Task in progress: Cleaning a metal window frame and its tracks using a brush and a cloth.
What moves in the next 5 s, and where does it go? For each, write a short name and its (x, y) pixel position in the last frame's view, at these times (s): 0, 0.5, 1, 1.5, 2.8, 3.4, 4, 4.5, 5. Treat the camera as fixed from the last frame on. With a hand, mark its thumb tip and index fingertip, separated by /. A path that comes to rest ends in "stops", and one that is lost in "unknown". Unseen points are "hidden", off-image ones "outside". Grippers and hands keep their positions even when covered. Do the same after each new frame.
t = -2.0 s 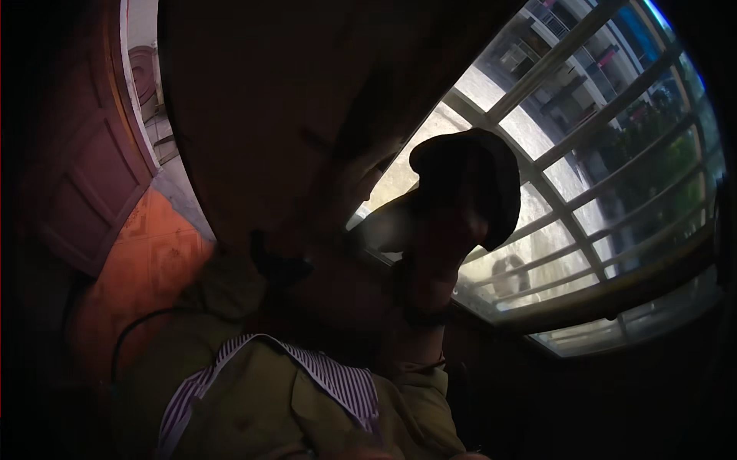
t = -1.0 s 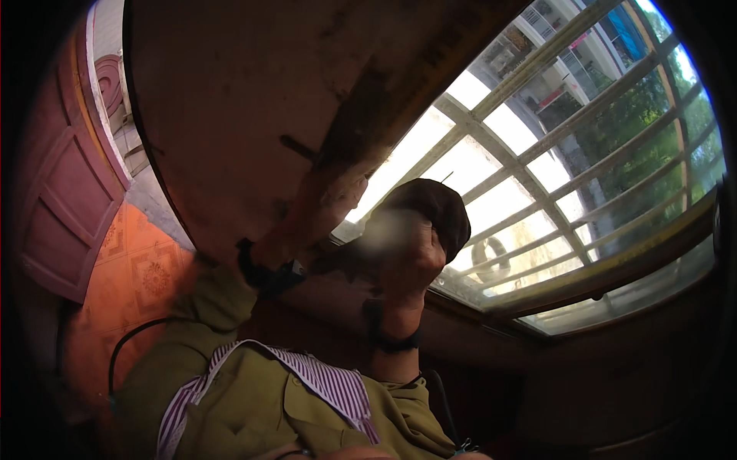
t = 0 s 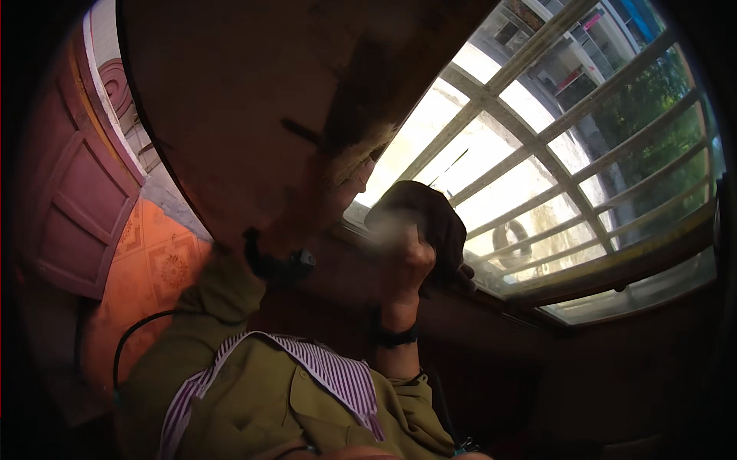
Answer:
dark brown cloth: (420, 219) (405, 236) (421, 222) (417, 219) (346, 225) (333, 220) (343, 222) (321, 241) (320, 269)
wooden-handled paintbrush: (342, 172) (342, 174) (351, 168) (350, 172) (316, 213) (320, 206) (325, 210) (316, 222) (320, 244)
left hand: (374, 166)/(377, 163) (374, 165)/(373, 177) (375, 174)/(382, 157) (376, 170)/(372, 177) (311, 198)/(326, 181) (336, 186)/(352, 189) (350, 203)/(361, 189) (329, 212)/(338, 203) (329, 255)/(336, 238)
right hand: (400, 234)/(401, 203) (413, 231)/(439, 230) (432, 213)/(458, 213) (429, 209)/(454, 206) (421, 207)/(443, 208) (427, 214)/(444, 215) (476, 242)/(486, 245) (386, 247)/(391, 242) (339, 266)/(341, 256)

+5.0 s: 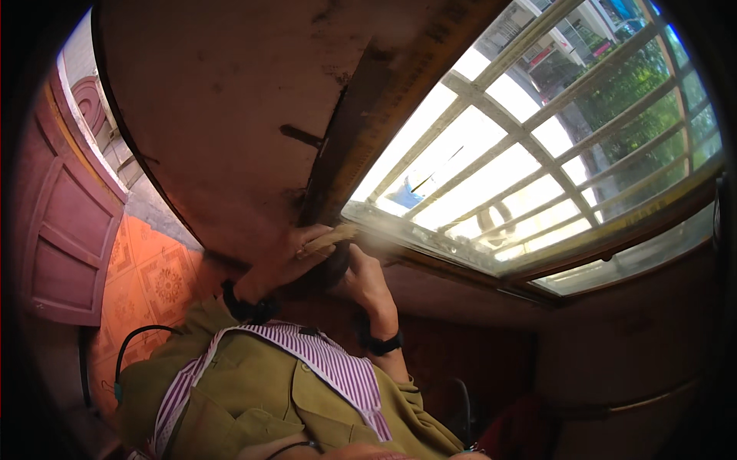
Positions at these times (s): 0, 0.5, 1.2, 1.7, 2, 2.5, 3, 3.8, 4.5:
dark brown cloth: (325, 266) (353, 251) (359, 257) (339, 214) stops
wooden-handled paintbrush: (322, 242) (318, 232) (428, 240) (472, 261) (478, 262) (453, 254) (455, 268) (462, 254) (433, 272)
left hand: (333, 251)/(337, 234) (342, 238)/(350, 222) (370, 258)/(358, 241) (360, 193)/(347, 174) (355, 197)/(345, 177) (355, 201)/(343, 181) (358, 201)/(344, 181) (351, 205)/(339, 183) (343, 203)/(333, 182)
right hand: (341, 260)/(341, 250) (351, 270)/(369, 244) (396, 255)/(390, 240) (443, 212)/(447, 204) (451, 206)/(449, 198) (414, 207)/(420, 201) (423, 211)/(430, 203) (415, 207)/(420, 212) (403, 207)/(416, 209)

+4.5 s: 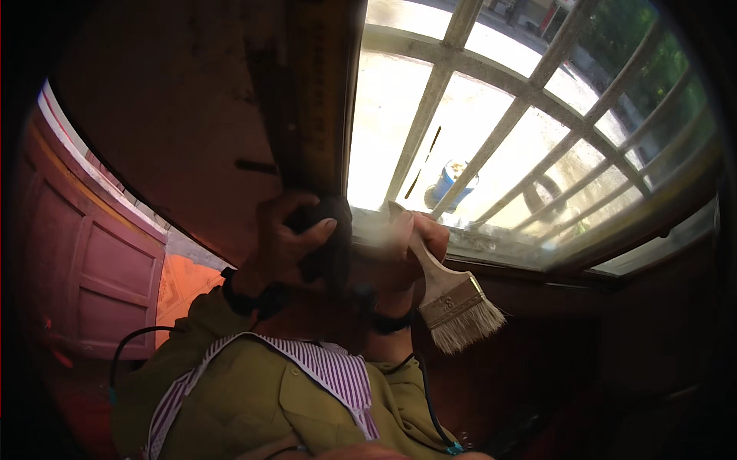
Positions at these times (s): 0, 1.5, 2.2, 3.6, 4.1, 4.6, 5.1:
dark brown cloth: (326, 236) hidden (327, 231) (329, 234) (324, 234) (327, 244) (384, 238)
wooden-handled paintbrush: (446, 292) (399, 305) (398, 304) (489, 297) (493, 299) (477, 321) (533, 347)
right hand: (400, 219)/(415, 218) (398, 224)/(412, 218) (403, 219)/(391, 229) (440, 212)/(451, 214) (447, 208)/(453, 212) (426, 254)/(431, 257) (500, 291)/(500, 287)

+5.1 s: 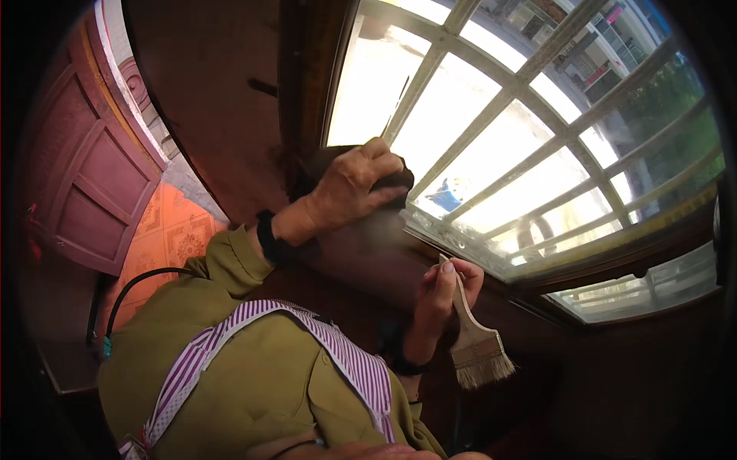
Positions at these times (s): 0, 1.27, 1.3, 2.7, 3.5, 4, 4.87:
dark brown cloth: (351, 178) (388, 171) (381, 161) (344, 302) (505, 289) (396, 227) (424, 245)
wooden-handled paintbrush: (473, 338) (501, 360) (501, 360) (295, 265) (270, 263) (223, 263) (223, 248)
left hand: (399, 190)/(400, 171) (386, 149)/(376, 131) (379, 139)/(370, 122) (315, 279)/(321, 275) (294, 281)/(313, 269) (245, 274)/(263, 266) (240, 258)/(252, 255)
right hand: (451, 266)/(453, 266) (475, 314)/(477, 312) (473, 314)/(475, 312) (336, 279)/(333, 284) (529, 298)/(534, 285) (379, 236)/(385, 221) (422, 236)/(437, 231)

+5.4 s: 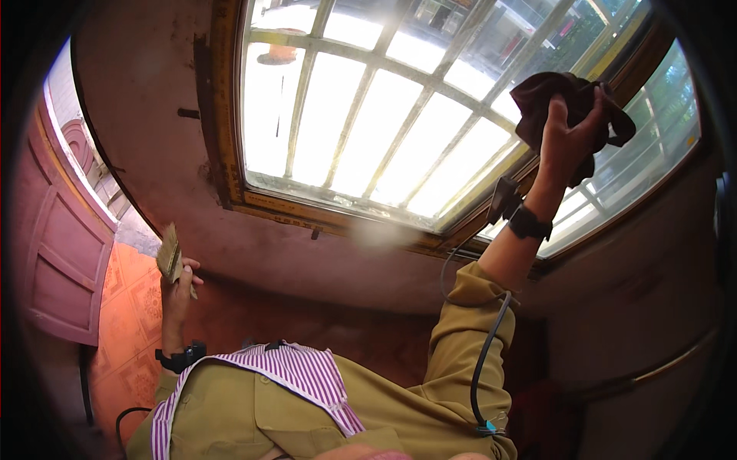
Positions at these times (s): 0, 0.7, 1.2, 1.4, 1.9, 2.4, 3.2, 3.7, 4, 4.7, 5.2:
dark brown cloth: (564, 115) (419, 249) (265, 203) (248, 199) (272, 169) (281, 240) (312, 292) (268, 271) (274, 269) (290, 302) (292, 293)
wooden-handled paintbrush: (173, 260) (184, 258) (169, 278) (152, 281) (174, 273) (183, 270) (283, 274) (244, 258) (252, 252) (262, 277) (250, 279)
brown-framed sliding window sash: (405, 75) (405, 75) (405, 75) (405, 75) (405, 75) (405, 75) (418, 87) (437, 91) (470, 108) (488, 119) (488, 119)
left hand: (186, 267)/(192, 265) (197, 265)/(202, 266) (182, 280)/(186, 277) (164, 289)/(169, 286) (189, 280)/(194, 278) (200, 271)/(205, 256) (302, 285)/(296, 262) (263, 270)/(259, 254) (270, 262)/(263, 241) (279, 288)/(273, 263) (280, 286)/(279, 267)
right hand: (559, 96)/(591, 93) (425, 242)/(431, 230) (264, 207)/(267, 189) (257, 208)/(260, 190) (259, 186)/(256, 163) (290, 239)/(285, 217) (478, 208)/(478, 213) (510, 222)/(511, 226) (534, 229)/(534, 234) (326, 287)/(320, 277) (318, 248)/(314, 230)

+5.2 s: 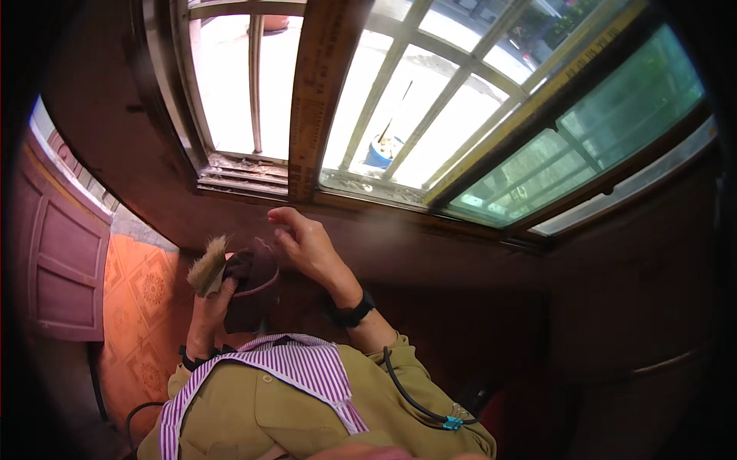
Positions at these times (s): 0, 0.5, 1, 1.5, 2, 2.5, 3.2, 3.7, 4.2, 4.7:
dark brown cloth: (253, 285) (282, 247) (309, 249) (222, 289) (217, 318) (239, 284) (246, 240) (244, 253) (252, 254) (252, 180)
wooden-handled paintbrush: (210, 274) (237, 262) (203, 267) (175, 282) (182, 287) (258, 212) (315, 158) (292, 183) (297, 209) (229, 188)
left hand: (240, 279)/(240, 258) (257, 272)/(264, 243) (208, 263)/(248, 249) (184, 284)/(199, 264) (202, 282)/(182, 274) (210, 314)/(192, 286) (240, 251)/(242, 220) (232, 262)/(235, 233) (250, 275)/(232, 271) (251, 181)/(254, 170)
right hand: (281, 233)/(277, 214) (285, 254)/(290, 220) (329, 228)/(306, 213) (217, 269)/(212, 240) (188, 317)/(172, 295) (238, 253)/(239, 235) (252, 212)/(242, 185) (271, 206)/(270, 196) (279, 236)/(282, 233) (223, 221)/(214, 189)

